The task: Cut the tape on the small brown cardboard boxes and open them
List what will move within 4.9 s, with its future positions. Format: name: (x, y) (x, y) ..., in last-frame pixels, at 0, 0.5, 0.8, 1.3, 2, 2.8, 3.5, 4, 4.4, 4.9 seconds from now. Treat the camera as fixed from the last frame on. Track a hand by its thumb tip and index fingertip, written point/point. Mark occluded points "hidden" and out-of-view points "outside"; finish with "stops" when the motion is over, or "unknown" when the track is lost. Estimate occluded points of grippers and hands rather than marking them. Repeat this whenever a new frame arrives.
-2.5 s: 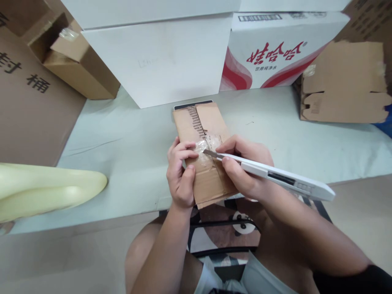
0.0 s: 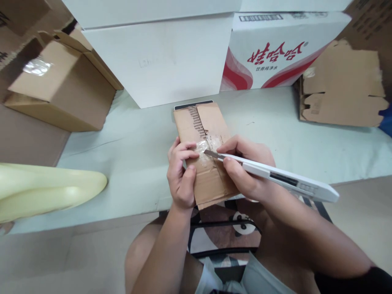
white utility knife: (271, 173) (271, 173) (271, 173) (272, 174) (260, 174) (260, 175) (252, 175) (262, 175) (272, 179) (273, 181)
right hand: (222, 159)/(219, 159) (222, 160)/(219, 159) (223, 159)/(219, 158) (223, 159)/(219, 158) (222, 153)/(218, 152) (219, 154)/(217, 153) (217, 154)/(215, 152) (220, 154)/(217, 155) (226, 160)/(224, 162) (229, 156)/(226, 157)

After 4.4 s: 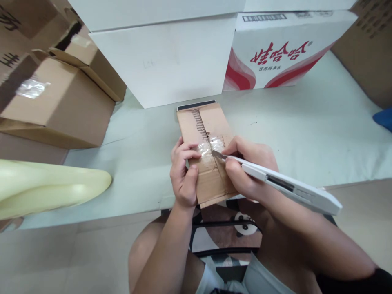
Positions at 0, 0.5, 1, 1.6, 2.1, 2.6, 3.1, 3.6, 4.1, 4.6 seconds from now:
white utility knife: (274, 179) (276, 181) (261, 180) stops
right hand: (229, 160)/(227, 162) (232, 156)/(228, 157) (223, 157)/(220, 156) stops

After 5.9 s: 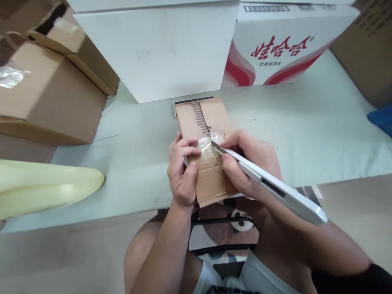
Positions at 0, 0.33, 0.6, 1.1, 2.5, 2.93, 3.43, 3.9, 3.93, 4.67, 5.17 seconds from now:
small brown taped cardboard box: (208, 150) (209, 151) (208, 150) (208, 151) (209, 150) (209, 149) (209, 150) (219, 149) (219, 149) (222, 145) (223, 136)
white utility knife: (267, 180) (266, 180) (266, 180) (266, 181) (268, 183) (272, 185) (292, 190) (329, 164) (326, 162) (258, 160) (262, 161)
left hand: (194, 160)/(202, 157) (194, 160)/(201, 156) (194, 160)/(201, 156) (194, 160)/(201, 157) (194, 160)/(201, 157) (194, 160)/(202, 157) (195, 161)/(202, 158) (200, 161)/(206, 157) (200, 161)/(206, 157) (227, 189)/(206, 138) (220, 176)/(209, 152)
right hand: (223, 156)/(224, 153) (225, 156)/(225, 154) (225, 157)/(225, 154) (224, 157)/(224, 154) (224, 158)/(225, 157) (227, 162)/(230, 163) (233, 168)/(237, 175) (268, 141)/(266, 139) (268, 141)/(266, 139) (229, 144)/(239, 137) (230, 143)/(237, 136)

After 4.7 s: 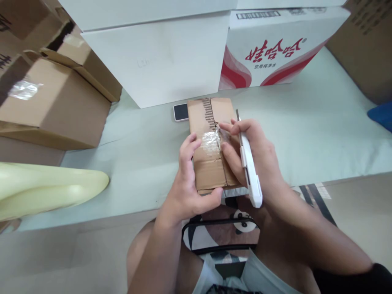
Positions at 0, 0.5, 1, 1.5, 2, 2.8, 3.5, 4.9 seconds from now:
small brown taped cardboard box: (216, 147) (215, 138) (221, 140) (223, 140) (223, 141) (224, 143) (221, 144) (221, 146)
white utility knife: (248, 160) (252, 161) (266, 161) (283, 161) (291, 156) (290, 159) (290, 159) (288, 154)
left hand: (222, 189)/(200, 141) (214, 176)/(203, 154) (212, 176)/(203, 156) (214, 176)/(205, 161) (216, 176)/(206, 162) (217, 178)/(207, 165) (211, 176)/(203, 163) (195, 168)/(202, 166)

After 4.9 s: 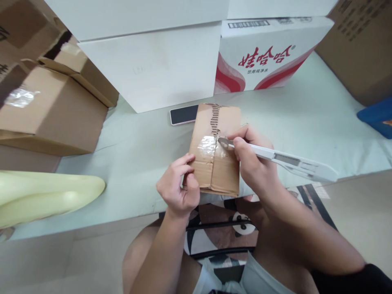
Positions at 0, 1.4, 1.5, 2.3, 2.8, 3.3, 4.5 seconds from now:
left hand: (190, 172)/(196, 171) (203, 185)/(202, 168) (202, 185)/(202, 168) (200, 182)/(202, 167) stops
right hand: (232, 137)/(230, 145) (255, 126)/(239, 140) (254, 127)/(238, 141) (250, 129)/(236, 143) (246, 130)/(234, 144) (234, 139)/(231, 151) (233, 140)/(231, 150)

